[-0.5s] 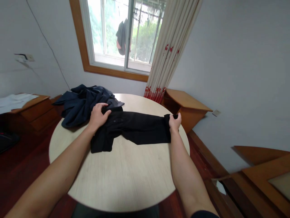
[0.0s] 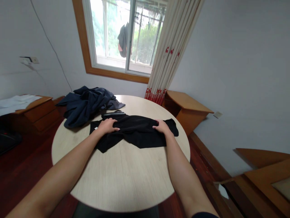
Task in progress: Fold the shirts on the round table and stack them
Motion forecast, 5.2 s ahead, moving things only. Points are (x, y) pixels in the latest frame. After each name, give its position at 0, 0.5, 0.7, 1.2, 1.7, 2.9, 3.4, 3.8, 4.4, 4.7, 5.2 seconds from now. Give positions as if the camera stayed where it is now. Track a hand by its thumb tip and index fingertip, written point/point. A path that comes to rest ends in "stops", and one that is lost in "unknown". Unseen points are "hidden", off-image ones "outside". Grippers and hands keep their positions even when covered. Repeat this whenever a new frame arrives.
black polo shirt with striped sleeve: (134, 130) (133, 119) (131, 128) (115, 97) (97, 92) (90, 91) (90, 91) (90, 91) (100, 92) (124, 121) (132, 124)
left hand: (119, 129)/(118, 122) (115, 111)/(114, 109) (128, 124)/(127, 112) (114, 97)/(112, 90) (109, 93)/(103, 93) (128, 127)/(126, 130) (129, 127)/(126, 130) (89, 100)/(87, 96) (119, 110)/(119, 102) (140, 132)/(142, 126) (132, 127)/(132, 112)
right hand: (153, 127)/(153, 122) (155, 113)/(154, 113) (140, 119)/(140, 118) (157, 112)/(149, 115) (144, 120)/(142, 123) (139, 127)/(140, 130) (139, 127)/(140, 130) (139, 127)/(139, 129) (141, 123)/(141, 120) (139, 127)/(139, 122) (148, 117)/(149, 121)

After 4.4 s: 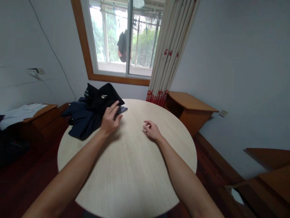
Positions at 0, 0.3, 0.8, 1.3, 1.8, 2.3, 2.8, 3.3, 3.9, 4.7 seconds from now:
black polo shirt with striped sleeve: (102, 98) (127, 126) (134, 128) (139, 128) (137, 119) (136, 128) (140, 128) (137, 128) (137, 132) (146, 83)
left hand: (121, 115)/(120, 107) (143, 136)/(145, 130) (135, 131)/(134, 116) (142, 137)/(136, 137) (110, 114)/(115, 110) (125, 137)/(133, 124) (128, 123)/(127, 125) (124, 118)/(123, 116) (118, 138)/(121, 129) (88, 10)/(86, 8)
right hand: (144, 126)/(143, 123) (142, 131)/(141, 125) (150, 120)/(151, 124) (148, 119)/(148, 120) (168, 113)/(167, 113) (156, 118)/(155, 117) (161, 115)/(160, 116) (155, 117)/(156, 120) (155, 135)/(155, 131) (252, 63)/(243, 52)

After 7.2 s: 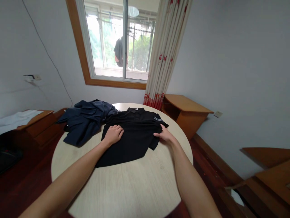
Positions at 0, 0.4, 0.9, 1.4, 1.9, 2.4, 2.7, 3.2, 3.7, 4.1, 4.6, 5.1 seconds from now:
black polo shirt with striped sleeve: (131, 135) (133, 135) (136, 136) (136, 150) (137, 148) (138, 147) (138, 148) (139, 153) (139, 155) (138, 161) (136, 165) (138, 165)
left hand: (125, 130)/(124, 131) (128, 145)/(128, 136) (129, 147)/(128, 135) (130, 174)/(132, 154) (127, 141)/(125, 134) unknown
right hand: (153, 135)/(158, 123) (165, 130)/(168, 121) (148, 132)/(146, 126) (144, 156)/(148, 142) (147, 139)/(150, 133) (154, 138)/(158, 133) (154, 138)/(158, 133) (156, 143)/(160, 137) (157, 143)/(160, 138) (157, 148)/(161, 141) (146, 140)/(147, 134) (152, 135)/(154, 130)

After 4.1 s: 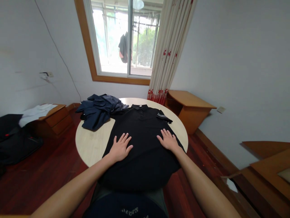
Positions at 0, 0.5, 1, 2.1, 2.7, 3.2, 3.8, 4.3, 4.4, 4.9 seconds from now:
black polo shirt with striped sleeve: (141, 144) (140, 147) (141, 149) (140, 141) (141, 137) (141, 140) (143, 143) (143, 141) stops
left hand: (132, 146)/(132, 138) (138, 130)/(138, 128) (136, 130)/(136, 126) (132, 115)/(132, 113) (136, 112)/(134, 110) (124, 113)/(122, 111) (118, 116)/(116, 115) (115, 116)/(113, 116) (118, 111)/(115, 110) (129, 114)/(129, 115)
right hand: (158, 135)/(162, 130) (148, 128)/(149, 124) (154, 125)/(156, 122) (151, 116)/(153, 113) (152, 113)/(154, 111) (150, 116)/(152, 114) (150, 119)/(152, 116) (136, 118)/(137, 116) (137, 117)/(137, 115) (137, 114)/(138, 113)

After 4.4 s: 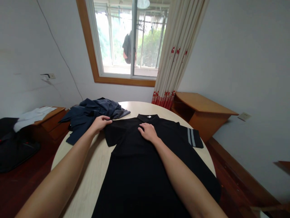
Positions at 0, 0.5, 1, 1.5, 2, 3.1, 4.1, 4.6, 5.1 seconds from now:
left hand: (114, 121)/(111, 118) (129, 124)/(130, 124) (129, 125)/(129, 120) (129, 136)/(129, 130) (117, 139)/(120, 138) (125, 129)/(126, 129) (130, 122)/(127, 118) unknown
right hand: (139, 128)/(139, 125) (139, 124)/(140, 122) (138, 129)/(137, 123) (135, 133)/(136, 128) (137, 131)/(137, 128) (136, 132)/(136, 128) (150, 125)/(149, 123) unknown

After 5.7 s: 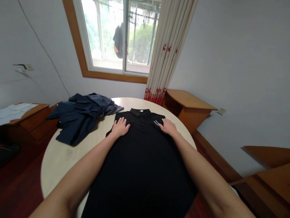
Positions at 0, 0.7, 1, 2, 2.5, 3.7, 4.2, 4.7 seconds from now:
black polo shirt with striped sleeve: (140, 156) (141, 155) (142, 153) (142, 134) (143, 141) (146, 143) (143, 142) (144, 140)
left hand: (129, 124)/(126, 120) (130, 125)/(127, 119) (133, 122)/(129, 117) (137, 111)/(135, 107) (136, 128)/(135, 123) (139, 143)/(139, 135) (128, 138)/(126, 130) (119, 134)/(117, 128)

